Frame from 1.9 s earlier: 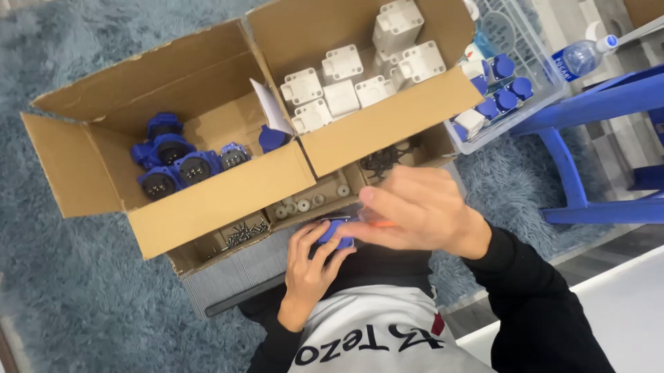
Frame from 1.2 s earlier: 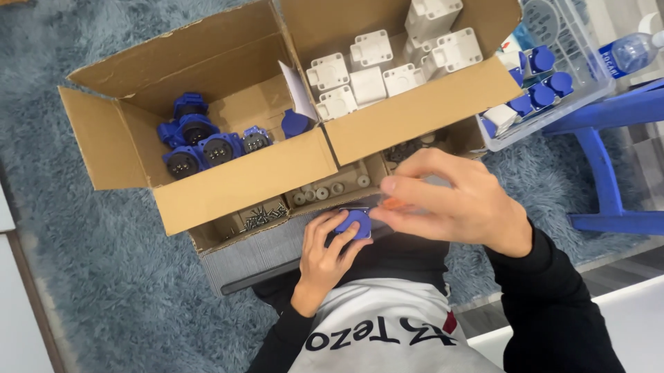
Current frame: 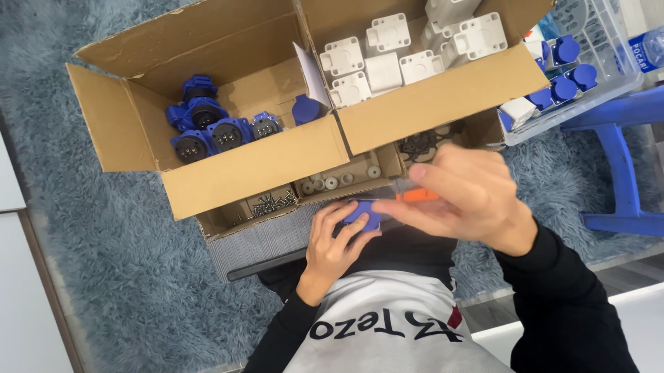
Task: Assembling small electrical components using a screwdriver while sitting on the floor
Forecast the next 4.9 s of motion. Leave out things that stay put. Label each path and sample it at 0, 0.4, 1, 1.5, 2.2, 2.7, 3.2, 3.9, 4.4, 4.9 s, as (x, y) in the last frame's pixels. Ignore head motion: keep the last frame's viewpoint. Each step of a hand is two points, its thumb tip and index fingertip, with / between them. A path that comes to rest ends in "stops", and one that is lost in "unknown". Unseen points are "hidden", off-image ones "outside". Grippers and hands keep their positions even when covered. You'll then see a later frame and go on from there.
orange-handled screwdriver: (412, 196) (416, 205) (407, 205) (405, 214) (412, 204) (407, 211) (426, 209) (430, 215) (418, 211) (461, 219)
right hand: (376, 204)/(410, 168) (431, 208)/(414, 186) (382, 222)/(400, 181) (405, 220)/(393, 208) (430, 211)/(398, 188) (372, 218)/(395, 193) (439, 213)/(410, 192) (427, 227)/(405, 197) (391, 220)/(396, 201) (466, 238)/(487, 202)

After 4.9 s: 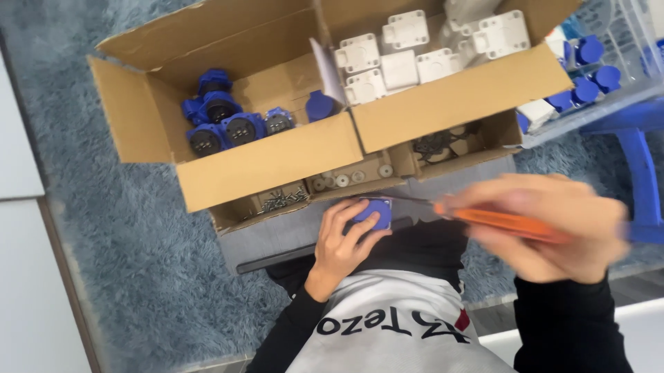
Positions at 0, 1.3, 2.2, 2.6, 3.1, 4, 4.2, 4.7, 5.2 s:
orange-handled screwdriver: (472, 213) (322, 207) (370, 195) (377, 196) (403, 183) (421, 189) (428, 186) (544, 209) (509, 194)
blue-capped socket with white base: (373, 213) (367, 209) (362, 224) (360, 226) (360, 226) (360, 226) (360, 226) (371, 220) (389, 211)
small metal screw: hidden hidden (256, 205) (265, 204) (269, 218) (290, 225) (301, 229) (384, 243) (405, 207)
left hand: (390, 229)/(376, 216) (384, 227)/(376, 216) (375, 254)/(359, 238) (261, 244)/(242, 237) (268, 221)/(258, 205) (286, 230)/(277, 227) (301, 230)/(292, 231) (373, 247)/(377, 231) (399, 226)/(390, 201)
right hand: (476, 233)/(500, 196) (326, 214)/(330, 203) (407, 197)/(426, 180) (418, 199)/(437, 181) (456, 180)/(473, 163) (480, 185)/(498, 163) (479, 182)/(503, 152) (619, 204)/(630, 168) (539, 201)/(597, 163)

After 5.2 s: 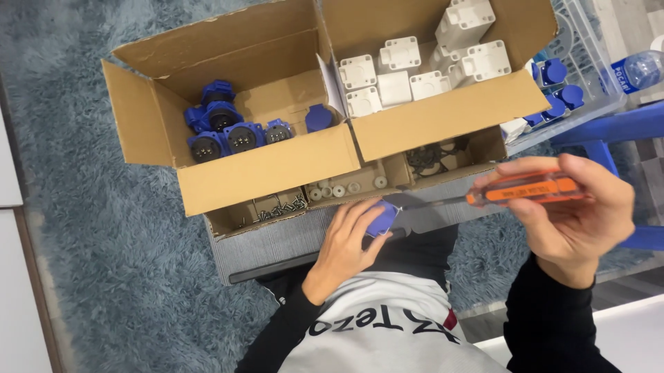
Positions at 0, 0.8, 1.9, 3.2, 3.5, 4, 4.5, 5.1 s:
orange-handled screwdriver: (493, 195) (435, 197) (430, 190) (432, 210) (428, 199) (427, 199) (420, 201) (425, 193)
left hand: (390, 232)/(382, 208) (392, 235)/(368, 212) stops
right hand: (519, 202)/(565, 166) (442, 214)/(450, 174) (448, 197)/(419, 168) (426, 225)/(414, 197) (386, 210)/(416, 174) (441, 204)/(410, 192) (392, 207)/(417, 182) (425, 210)/(412, 167)

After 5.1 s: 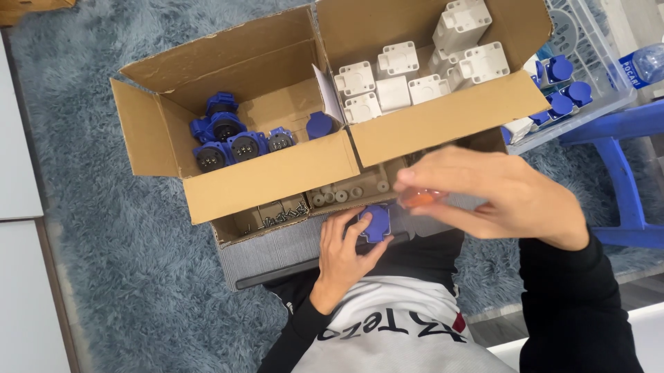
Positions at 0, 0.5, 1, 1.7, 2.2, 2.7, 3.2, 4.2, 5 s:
orange-handled screwdriver: (417, 199) (422, 209) (414, 207) (416, 203) (417, 204) (408, 207) (412, 201) (422, 213) (327, 213)
right hand: (419, 215)/(401, 174) (376, 220)/(408, 172) (429, 212)/(401, 188) (375, 223)/(412, 185) (424, 211)/(397, 183) (390, 235)/(394, 183) (400, 217)/(404, 179) (427, 222)/(438, 187) (320, 227)/(340, 225)

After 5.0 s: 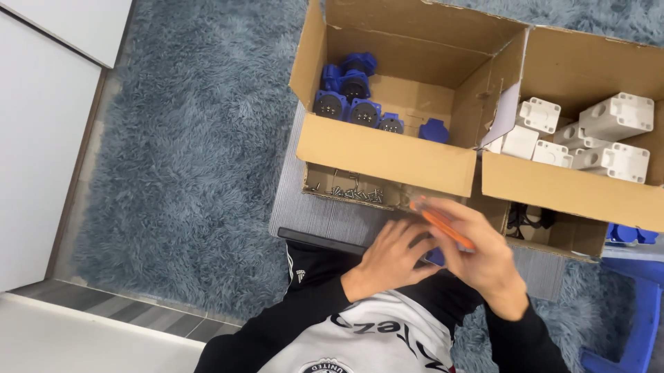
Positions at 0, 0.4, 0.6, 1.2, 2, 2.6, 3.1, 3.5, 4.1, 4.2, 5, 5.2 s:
orange-handled screwdriver: (431, 216) (436, 216) (459, 230) (537, 268) (550, 281) (598, 315) (624, 309) (615, 294) (583, 271) (573, 276) stops
small metal screw: hidden hidden hidden (393, 206) (414, 219) (455, 263) (533, 269) hidden hidden hidden hidden hidden
left hand: (439, 264)/(437, 242) (441, 263)/(440, 239) (446, 272)/(441, 235) (390, 228)/(369, 200) (412, 221)/(416, 213) (444, 264)/(453, 252) (448, 262)/(465, 252) (463, 273)/(464, 256) stops
right hand: (416, 224)/(438, 232) (430, 225)/(454, 233) (476, 249)/(504, 251) (595, 297)/(634, 298) (609, 315)/(649, 316) (645, 342)/outside (630, 329)/outside (605, 310)/outside (570, 290)/(616, 267) (546, 283)/(604, 257) (570, 292)/(583, 263) (541, 278)/(582, 253)

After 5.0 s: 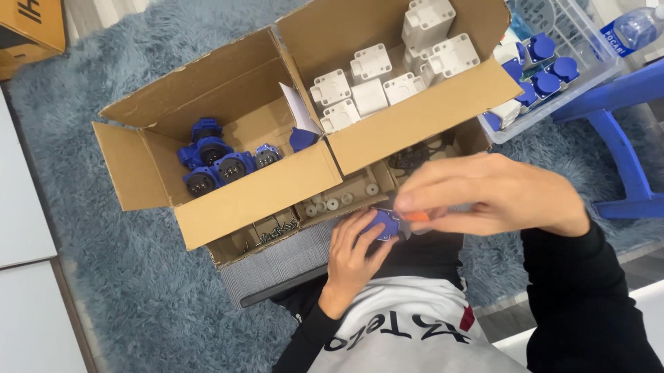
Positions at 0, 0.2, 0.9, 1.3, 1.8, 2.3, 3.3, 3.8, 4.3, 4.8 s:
right hand: (424, 225)/(396, 206) (402, 226)/(389, 199) (434, 216)/(393, 212) (389, 221)/(392, 203) (437, 231)/(397, 219) (395, 229)/(381, 214) (397, 233)/(384, 205) (429, 226)/(390, 211) (404, 228)/(392, 199) (447, 224)/(401, 223)

